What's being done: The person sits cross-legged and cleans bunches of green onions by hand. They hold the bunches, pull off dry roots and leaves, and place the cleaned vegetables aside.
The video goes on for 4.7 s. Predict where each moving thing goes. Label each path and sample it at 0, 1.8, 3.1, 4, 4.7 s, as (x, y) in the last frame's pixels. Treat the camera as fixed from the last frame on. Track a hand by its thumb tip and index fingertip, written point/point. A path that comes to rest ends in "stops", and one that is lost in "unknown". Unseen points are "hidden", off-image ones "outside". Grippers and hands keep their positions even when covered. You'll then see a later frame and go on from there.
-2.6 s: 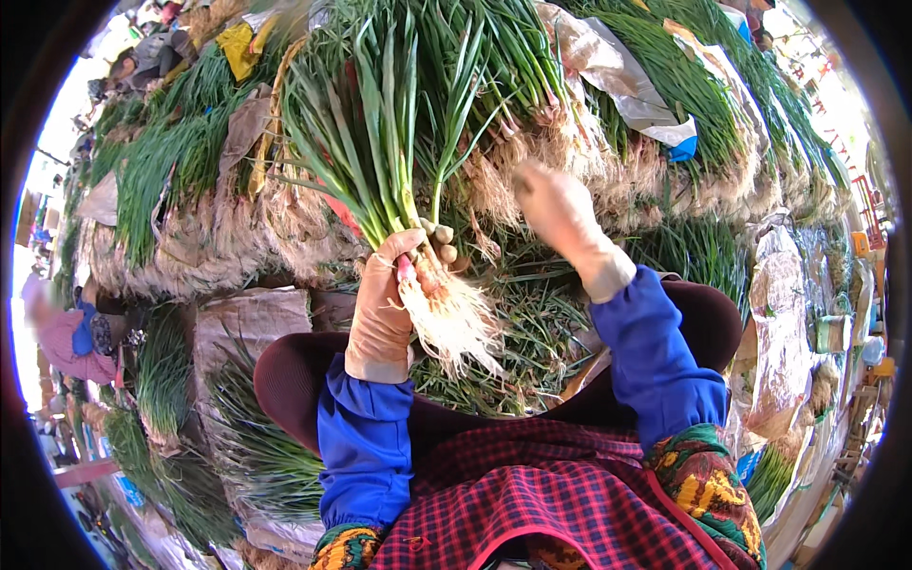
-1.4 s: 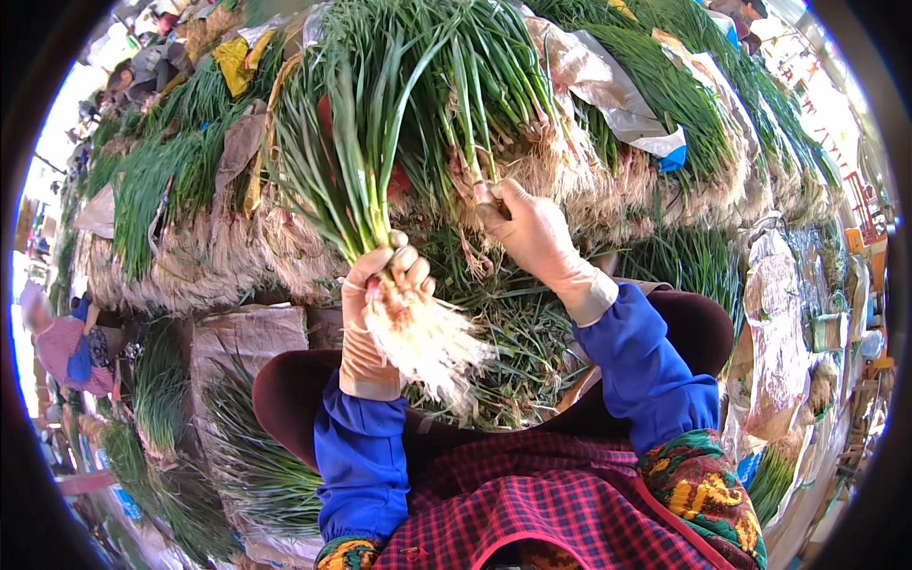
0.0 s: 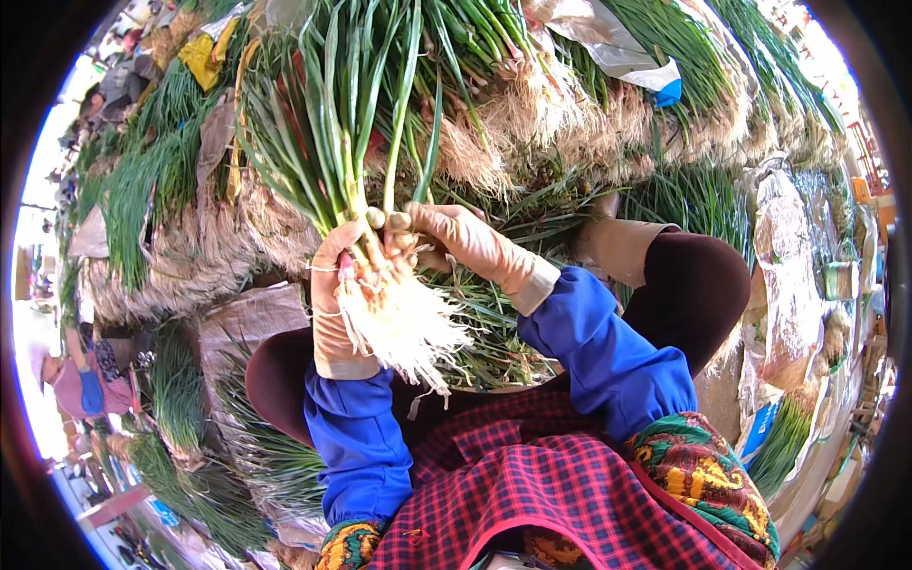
bunch of green onions: (349, 214) (281, 218) (270, 227) (331, 187) (302, 201)
green onion: hidden (376, 104) (385, 8) (703, 92) hidden
left hand: (354, 229)/(375, 224) (286, 251)/(298, 223) (265, 272)/(273, 242) (354, 203)/(365, 196) (302, 231)/(327, 208)
right hand: (412, 209)/(407, 240) (458, 125)/(458, 112) (458, 63)/(462, 69) (761, 143)/(757, 160) (661, 147)/(651, 134)

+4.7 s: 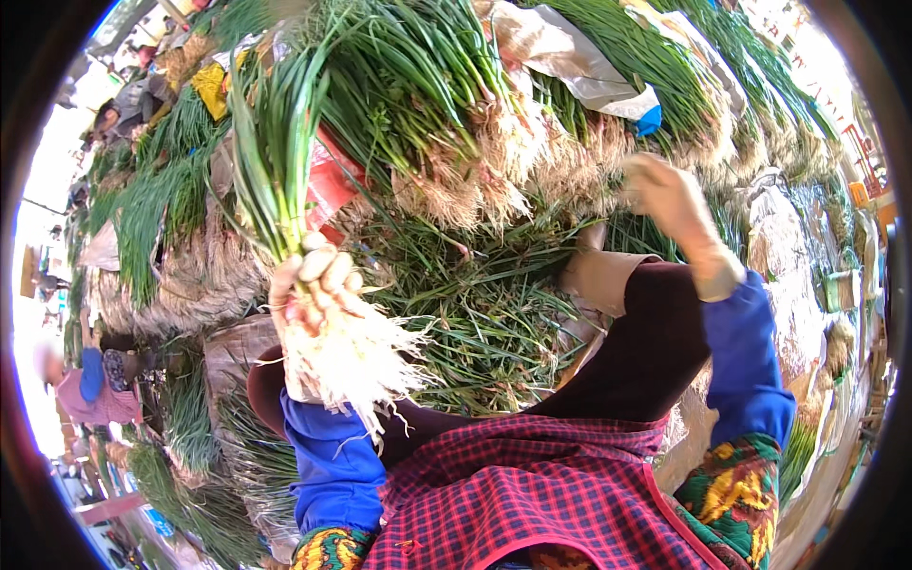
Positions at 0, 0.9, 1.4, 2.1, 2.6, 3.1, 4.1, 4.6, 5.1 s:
bunch of green onions: (292, 239) (356, 235) (344, 243) (347, 237) (344, 246) (322, 254) (342, 241) (332, 241) (298, 244)
left hand: (292, 264)/(313, 245) (380, 239)/(397, 237) (364, 261)/(380, 264) (377, 268)/(393, 266) (374, 275)/(385, 274) (343, 278)/(348, 287) (363, 258)/(385, 259) (362, 259)/(379, 258) (318, 272)/(353, 241)
right hand: (632, 174)/(622, 162) (483, 209)/(487, 190) (386, 241)/(393, 251) (390, 233)/(385, 228) (371, 254)/(384, 253) (417, 282)/(418, 271) (437, 234)/(442, 246) (404, 229)/(400, 241) (408, 203)/(399, 168)

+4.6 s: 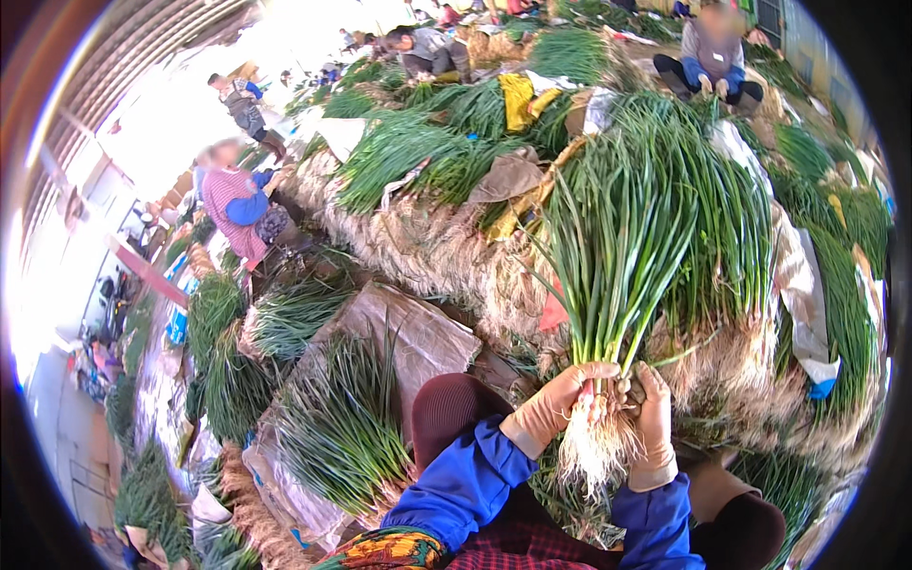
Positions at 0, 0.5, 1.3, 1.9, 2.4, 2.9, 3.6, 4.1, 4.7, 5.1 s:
green onion: hidden hidden hidden hidden (672, 303) (648, 305) hidden hidden hidden hidden
left hand: (613, 366)/(623, 375) (593, 356)/(627, 353) (607, 364)/(621, 360) (597, 348)/(616, 351) (605, 353)/(616, 360) (607, 354)/(615, 367) (612, 356)/(631, 360) (594, 347)/(614, 355) (590, 347)/(608, 356) (608, 357)/(616, 364)
right hand: (646, 365)/(639, 372) (646, 340)/(657, 309) (716, 327)/(706, 315) (741, 347)/(745, 353) (657, 371)/(663, 371) (641, 349)/(647, 339) (641, 364)/(651, 364) (641, 396)/(647, 394) (626, 407)/(640, 387) (629, 388)/(638, 387)

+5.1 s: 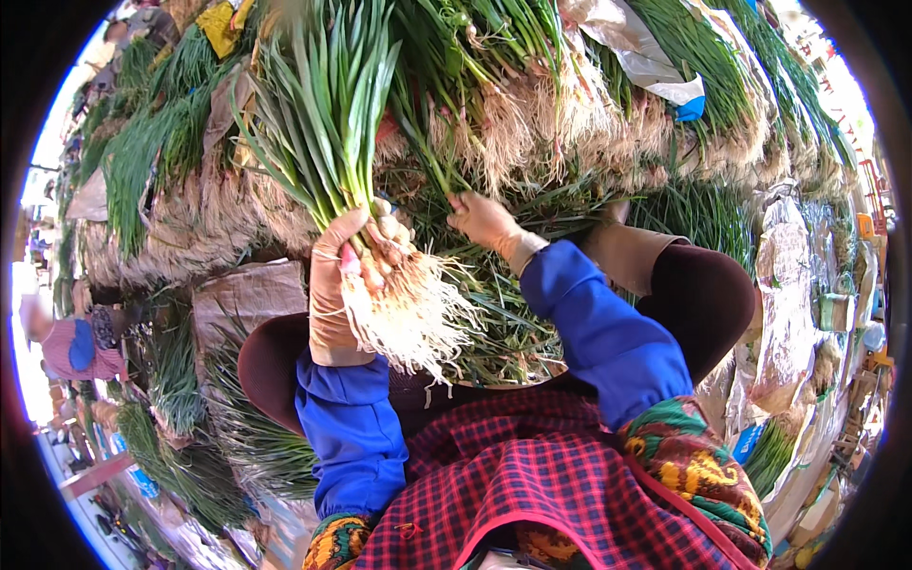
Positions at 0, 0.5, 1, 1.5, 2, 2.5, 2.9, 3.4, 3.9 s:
bunch of green onions: (342, 192) (370, 198) (372, 207) (361, 206) (362, 225) (363, 228) (366, 215) (365, 208) (235, 254)
green onion: hidden hidden hidden (434, 184) (413, 190) (412, 205) hidden hidden hidden
left hand: (365, 210)/(386, 208) (395, 219)/(424, 220) (385, 233)/(399, 242) (366, 227)/(401, 216) (384, 245)/(407, 247) (381, 252)/(406, 255) (386, 250)/(413, 252) (389, 256)/(416, 237) (238, 289)/(259, 264)
right hand: (453, 210)/(464, 203) (477, 234)/(460, 216) (444, 242)/(443, 244) (473, 229)/(477, 224) (443, 276)/(455, 259) (454, 203)/(453, 202) (411, 244)/(403, 210) (476, 290)/(477, 254) (474, 353)/(466, 356)

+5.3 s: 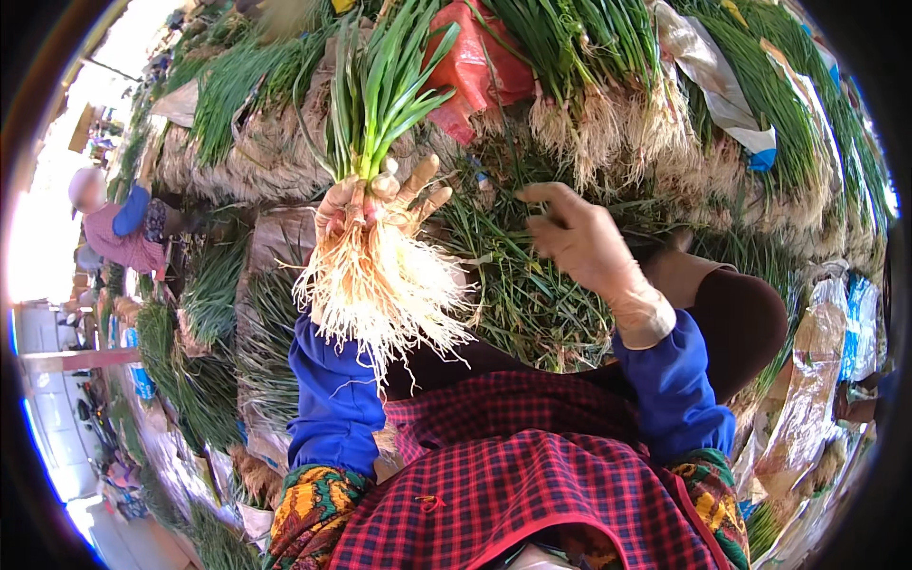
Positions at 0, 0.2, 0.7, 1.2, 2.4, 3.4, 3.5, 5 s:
bunch of green onions: (359, 168) (372, 160) (313, 195) (184, 232) (316, 359) hidden hidden hidden
thin forked green onion: hidden hidden hidden hidden hidden (499, 67) (499, 68) (841, 214)
left hand: (320, 179)/(352, 145) (334, 172)/(367, 142) (311, 207)/(339, 183) (170, 224)/(185, 197) (346, 364)/(356, 365) (501, 122)/(526, 121) (503, 122)/(529, 120) (565, 108)/(553, 110)
right hand: (524, 227)/(515, 208) (433, 245)/(425, 200) (502, 237)/(494, 230) (572, 250)/(569, 251) (621, 267)/(626, 260) (592, 97)/(599, 93) (591, 97)/(600, 94) (826, 270)/(825, 257)

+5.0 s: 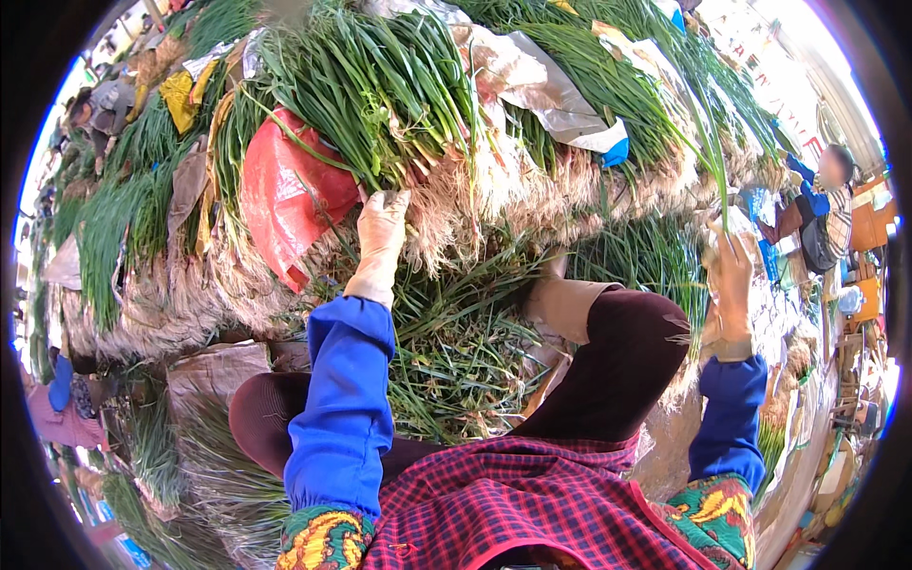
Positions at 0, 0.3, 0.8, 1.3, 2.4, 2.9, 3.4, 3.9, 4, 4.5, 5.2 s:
pale-stemmed green onion: hidden hidden hidden (379, 152) (366, 234) (373, 229) (381, 222) (347, 214) (319, 227) (301, 241) (308, 228)
small green onion: hidden hidden hidden hidden hidden hidden hidden hidden hidden (376, 230) (384, 247)
left hand: (403, 194)/(393, 198) (410, 261)/(408, 264) (354, 233)/(361, 233) (397, 203)/(399, 204) (371, 294)/(385, 305) (369, 308)/(385, 318) (396, 302)/(408, 303) (330, 299)/(349, 315) (323, 300)/(347, 296) (315, 316)/(330, 347) (315, 301)/(336, 322)
right hand: (717, 239)/(712, 226) (707, 281)/(720, 268) (438, 312)/(439, 303) (416, 183)/(423, 175) (404, 318)/(404, 307) (393, 258)/(401, 253) (387, 278)/(395, 278) (423, 325)/(424, 325) (458, 374)/(456, 374) (397, 289)/(403, 281) (445, 225)/(451, 213)

